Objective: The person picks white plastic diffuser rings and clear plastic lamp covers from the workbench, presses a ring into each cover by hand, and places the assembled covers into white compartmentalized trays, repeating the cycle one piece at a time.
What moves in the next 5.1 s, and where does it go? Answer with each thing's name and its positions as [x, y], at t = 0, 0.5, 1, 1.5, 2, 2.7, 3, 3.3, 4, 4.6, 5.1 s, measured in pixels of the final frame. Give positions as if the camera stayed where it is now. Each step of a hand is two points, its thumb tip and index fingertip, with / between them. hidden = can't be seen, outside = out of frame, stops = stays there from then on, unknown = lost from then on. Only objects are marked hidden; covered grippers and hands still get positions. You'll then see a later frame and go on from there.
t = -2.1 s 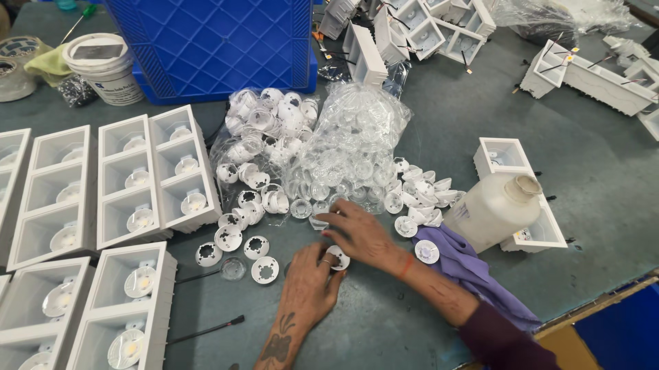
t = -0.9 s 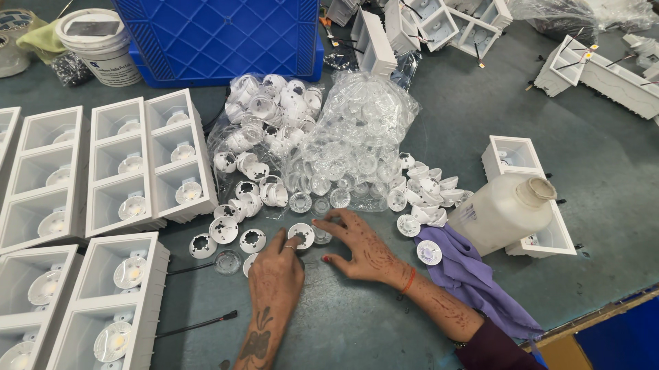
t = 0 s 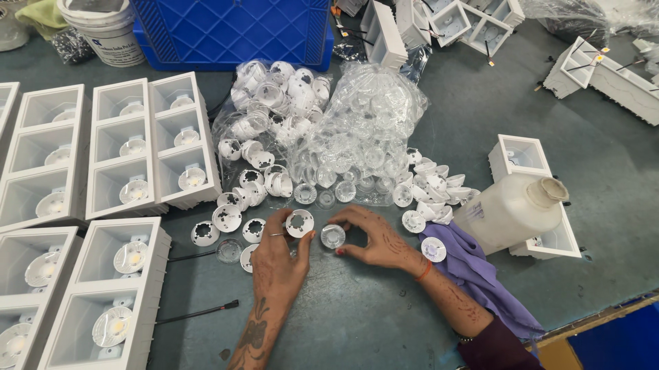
white plastic diffuser ring: [300, 223] [299, 222] [308, 223] [312, 223] [319, 227] [320, 225] [322, 229] [323, 228] [325, 228] [325, 235] [324, 238]
clear plastic lamp cover: [333, 236] [336, 228] [338, 220] [338, 225] [332, 230] [329, 230] [326, 230] [326, 228] [325, 228] [325, 235] [324, 238]
left hand: [312, 232]/[289, 213] [311, 233]/[291, 207] [315, 234]/[300, 209] [312, 229]/[305, 211] [314, 233]/[310, 210] [308, 228]/[310, 207] [309, 230]/[312, 210] [310, 230]/[312, 211] [311, 232]/[315, 212] [320, 236]/[324, 218] [317, 235]/[320, 218]
right hand: [338, 257]/[328, 221] [337, 249]/[328, 213] [342, 235]/[334, 206] [339, 242]/[335, 208] [333, 247]/[329, 212] [331, 247]/[331, 210] [329, 247]/[330, 209] [329, 246]/[329, 209] [328, 244]/[331, 211] [322, 254]/[329, 213] [328, 243]/[315, 214]

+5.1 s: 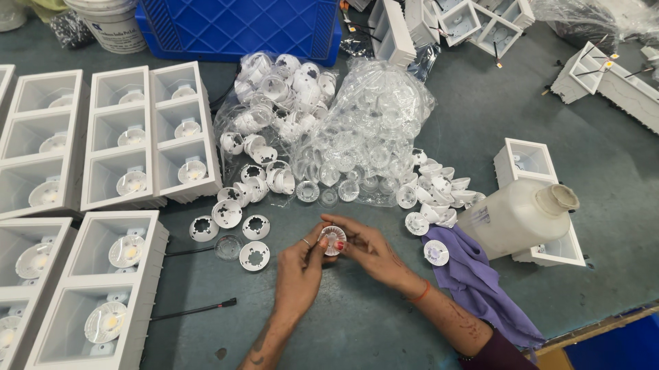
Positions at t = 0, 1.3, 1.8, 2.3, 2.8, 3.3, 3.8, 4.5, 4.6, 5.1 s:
white plastic diffuser ring: [332, 241] [326, 239] [383, 196] [438, 154] stops
clear plastic lamp cover: [332, 241] [326, 239] [383, 196] [438, 154] stops
white plastic diffuser ring: [240, 194] [240, 194] [240, 194] [240, 194] [240, 194] [254, 210] [272, 202] [336, 244] [337, 243] [326, 230]
clear plastic lamp cover: [348, 190] [348, 190] [348, 190] [348, 190] [354, 194] [359, 211] [362, 214] [349, 226] [349, 224] [348, 232]
left hand: [325, 239]/[328, 221] [324, 243]/[310, 219] [288, 232]/[284, 218] [255, 228]/[242, 213] [266, 232]/[248, 205] [252, 230]/[242, 217] [268, 226]/[268, 214] [342, 259]/[337, 235] [340, 257]/[334, 230] [334, 246]/[313, 214]
right hand: [336, 247]/[323, 217] [337, 259]/[330, 228] [414, 191]/[419, 171] [366, 224]/[361, 194] [366, 224]/[363, 189] [360, 228]/[356, 197] [358, 230]/[357, 200] [349, 243]/[342, 212] [351, 241]/[346, 209] [353, 251]/[348, 215]

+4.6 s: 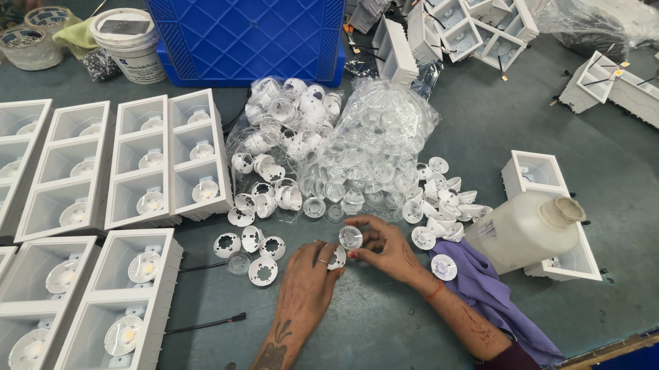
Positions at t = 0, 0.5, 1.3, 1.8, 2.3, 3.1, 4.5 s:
white plastic diffuser ring: [337, 257] [326, 245] [329, 246] [332, 247] [335, 250] stops
clear plastic lamp cover: [350, 237] [348, 246] [352, 240] [348, 247] [342, 253] stops
left hand: [341, 271]/[334, 243] [334, 259]/[313, 229] [322, 251]/[325, 230] [330, 260]/[328, 232] [327, 255]/[331, 232] stops
right hand: [352, 255]/[346, 223] [353, 265]/[347, 228] [355, 258]/[347, 226] [351, 267]/[348, 227] [344, 271]/[339, 235] stops

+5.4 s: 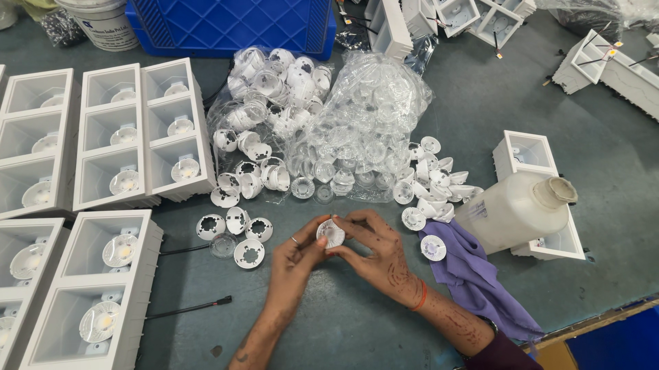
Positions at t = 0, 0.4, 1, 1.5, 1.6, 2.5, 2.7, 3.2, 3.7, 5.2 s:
white plastic diffuser ring: [237, 220] [237, 220] [237, 220] [237, 220] [237, 220] [237, 220] [237, 220] [234, 220] [257, 216] [314, 231]
clear plastic lamp cover: [342, 183] [342, 183] [342, 183] [342, 183] [342, 183] [342, 183] [342, 183] [339, 204] [340, 206] [339, 217]
left hand: [322, 238]/[328, 218] [321, 240]/[327, 220] [323, 241]/[326, 222] [319, 240]/[322, 222] [319, 240]/[321, 221] [267, 229]/[263, 214] [261, 231]/[245, 208] [276, 231]/[270, 208] [261, 231]/[261, 219] [317, 245]/[315, 223]
right hand: [333, 252]/[334, 219] [331, 252]/[333, 214] [330, 245]/[318, 225] [327, 242]/[317, 226] [327, 242]/[318, 223] [377, 203]/[373, 184] [355, 224]/[350, 194] [351, 225]/[350, 204] [347, 231]/[342, 209] [340, 240]/[339, 201]

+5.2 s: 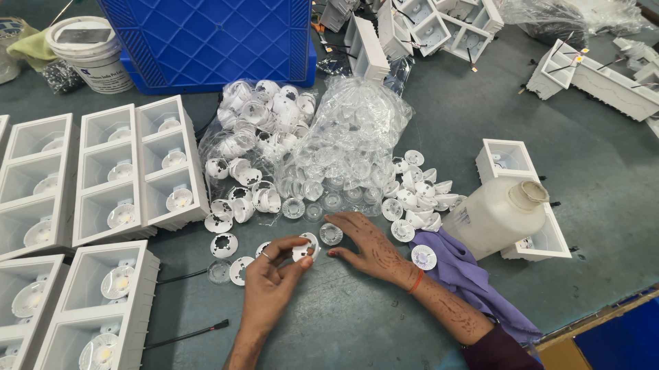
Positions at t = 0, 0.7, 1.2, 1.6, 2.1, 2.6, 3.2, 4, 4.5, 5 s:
white plastic diffuser ring: [305, 248] [285, 237] [302, 246] [312, 249] [314, 251] [310, 247] [307, 246] [308, 245] [309, 243] [317, 247]
clear plastic lamp cover: [331, 233] [341, 228] [334, 240] [331, 244] [331, 248] [329, 251] [328, 255] [332, 246] stops
left hand: [308, 261]/[305, 240] [282, 244]/[278, 227] [310, 257]/[297, 231] [316, 260]/[310, 231] [306, 253]/[311, 233] [302, 250]/[306, 230] [300, 247]/[304, 228] [309, 256]/[302, 227] [300, 248]/[303, 227] [312, 257]/[313, 237]
right hand: [331, 255]/[327, 217] [341, 245]/[330, 213] [336, 258]/[328, 221] [333, 261]/[325, 226] [328, 267]/[319, 230] [326, 271]/[316, 234] [328, 273]/[318, 239] [330, 265]/[323, 229] stops

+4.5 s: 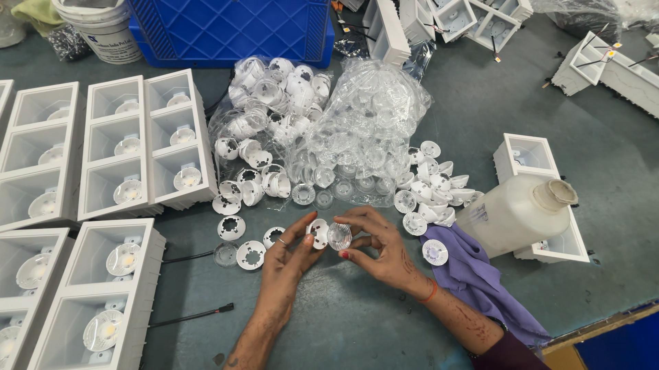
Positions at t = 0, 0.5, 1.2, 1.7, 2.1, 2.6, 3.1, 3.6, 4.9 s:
white plastic diffuser ring: [318, 233] [327, 238] [329, 238] [329, 239] [330, 237] [330, 237] [334, 238] [335, 238] [335, 253]
clear plastic lamp cover: [339, 236] [340, 237] [340, 236] [332, 239] [336, 237] [337, 238] [337, 239] [336, 239] [335, 253]
left hand: [310, 238]/[313, 216] [322, 248]/[323, 227] [320, 245]/[325, 224] [323, 248]/[324, 226] [325, 246]/[324, 223] [321, 241]/[325, 221] [320, 241]/[326, 222] [319, 241]/[328, 222] [329, 248]/[338, 235]
right hand: [341, 255]/[334, 219] [340, 257]/[335, 218] [349, 252]/[338, 216] [336, 260]/[333, 217] [338, 256]/[335, 219] [338, 255]/[335, 220] [336, 257]/[335, 219] [335, 258]/[336, 221] [339, 248]/[322, 227]

